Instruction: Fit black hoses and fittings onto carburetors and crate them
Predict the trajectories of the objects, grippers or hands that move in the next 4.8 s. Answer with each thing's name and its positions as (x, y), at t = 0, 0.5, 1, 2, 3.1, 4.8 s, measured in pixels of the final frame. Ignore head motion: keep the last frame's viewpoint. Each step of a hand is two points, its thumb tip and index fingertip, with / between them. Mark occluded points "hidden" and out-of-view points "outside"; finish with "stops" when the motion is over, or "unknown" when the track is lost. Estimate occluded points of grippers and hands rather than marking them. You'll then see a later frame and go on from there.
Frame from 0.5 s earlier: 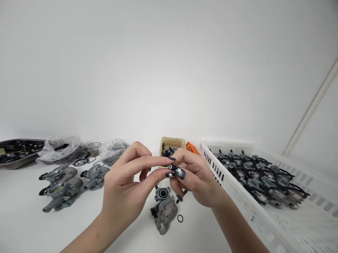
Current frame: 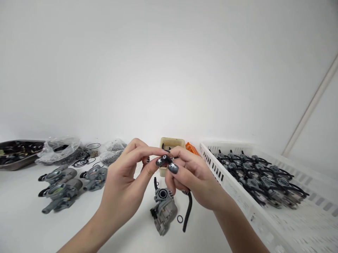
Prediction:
black rubber hose with metal clip: (187, 193) (186, 171) (168, 166) (180, 167) (189, 170) hidden
left hand: (155, 158)/(167, 155) (157, 157)/(161, 156) (159, 156)/(161, 166) (151, 163)/(160, 161) (165, 172)/(170, 170) (170, 216)/(171, 187)
right hand: (168, 165)/(163, 165) (170, 165)/(164, 170) (178, 164)/(165, 175) (175, 167)/(160, 162) (183, 170)/(174, 178) unknown

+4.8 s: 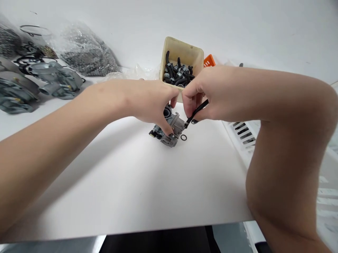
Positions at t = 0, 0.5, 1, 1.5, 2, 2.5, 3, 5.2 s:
left hand: (174, 133)/(174, 106) (172, 129)/(172, 105) (174, 132)/(175, 105) (176, 129)/(171, 106) (175, 129)/(168, 106) (173, 125)/(168, 105) (175, 125)/(168, 106) (175, 130)/(167, 107)

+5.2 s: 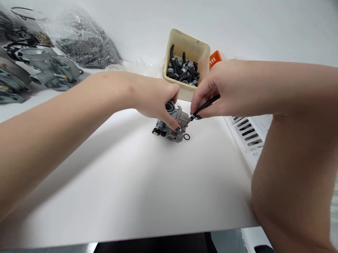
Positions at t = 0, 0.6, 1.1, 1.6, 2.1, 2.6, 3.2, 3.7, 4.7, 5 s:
black rubber hose with metal clip: (207, 104) (207, 103) (207, 103) (207, 103) (206, 104) (204, 106) (204, 105) (248, 39) hidden hidden
left hand: (179, 128)/(171, 103) (179, 126)/(170, 105) (181, 129)/(169, 103) (180, 128)/(171, 103) (177, 128)/(168, 103) (182, 117)/(166, 107) (180, 119)/(170, 106) (191, 120)/(185, 98) unknown
right hand: (197, 116)/(194, 115) (196, 117)/(193, 112) (200, 114)/(193, 115) (197, 115)/(192, 114) (198, 116)/(194, 113) (200, 117)/(195, 114) (200, 116)/(196, 116) (227, 53)/(218, 51) unknown

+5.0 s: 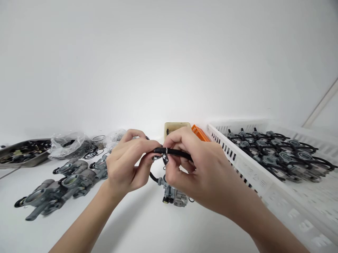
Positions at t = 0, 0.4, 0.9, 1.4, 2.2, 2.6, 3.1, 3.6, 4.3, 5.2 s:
black rubber hose with metal clip: (181, 153) (178, 153) (175, 160) (177, 161) (183, 172) (184, 172) (183, 168) (181, 171) (178, 171) (177, 172)
left hand: (156, 153)/(164, 151) (156, 153)/(163, 153) (159, 160)/(167, 156) (161, 162)/(165, 164) (161, 165)/(170, 167) (161, 166)/(169, 168) (161, 170)/(169, 168) (161, 169)/(169, 167) (155, 161)/(166, 164) (157, 165)/(160, 169)
right hand: (171, 161)/(168, 156) (173, 162)/(168, 161) (179, 166)/(169, 171) (177, 165)/(165, 167) (180, 169)/(176, 185) (182, 170)/(177, 188) (183, 175)/(171, 175) (181, 171)/(170, 180) (177, 165)/(170, 181) (178, 168)/(171, 183)

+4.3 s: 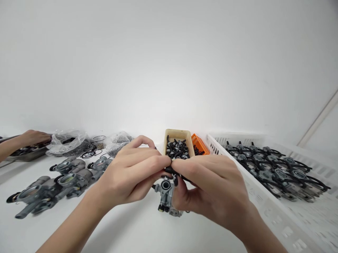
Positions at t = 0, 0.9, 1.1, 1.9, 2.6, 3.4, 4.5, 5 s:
black rubber hose with metal clip: (183, 176) (182, 177) (184, 173) (186, 164) (182, 164) (186, 164) (181, 160) (183, 167)
left hand: (161, 166)/(172, 170) (164, 169)/(166, 173) (163, 169)/(165, 173) (166, 163)/(168, 166) (166, 162)/(181, 163) (159, 158)/(169, 154) (157, 159)/(166, 156) (155, 161)/(167, 158)
right hand: (182, 171)/(175, 185) (182, 174)/(176, 187) (184, 173)/(174, 179) (182, 172)/(177, 172) (175, 173)/(180, 179) (176, 172)/(171, 175) (182, 163)/(175, 168) (184, 164)/(180, 182)

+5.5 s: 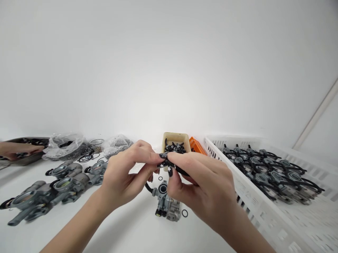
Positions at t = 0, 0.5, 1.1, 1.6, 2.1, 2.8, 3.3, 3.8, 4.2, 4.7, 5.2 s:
black rubber hose with metal clip: (180, 169) (183, 168) (177, 159) (180, 163) (178, 163) (183, 207) (184, 210) (184, 210) (182, 206) (182, 204) (183, 199)
left hand: (150, 163)/(159, 164) (151, 162)/(161, 161) (154, 155)/(162, 154) (158, 159)/(162, 157) (157, 155)/(170, 150) (163, 164)/(180, 142) (160, 162)/(178, 143) (163, 162)/(181, 144) (164, 163)/(181, 144) (162, 163)/(181, 145) (161, 161)/(179, 144)
right hand: (177, 167)/(171, 181) (179, 166)/(164, 169) (174, 162)/(164, 157) (179, 169)/(170, 172) (172, 167)/(161, 168) (172, 165)/(165, 169) (170, 162)/(161, 169) (172, 167)/(163, 173) (172, 165)/(166, 172) (171, 165)/(163, 172) (171, 161)/(154, 164)

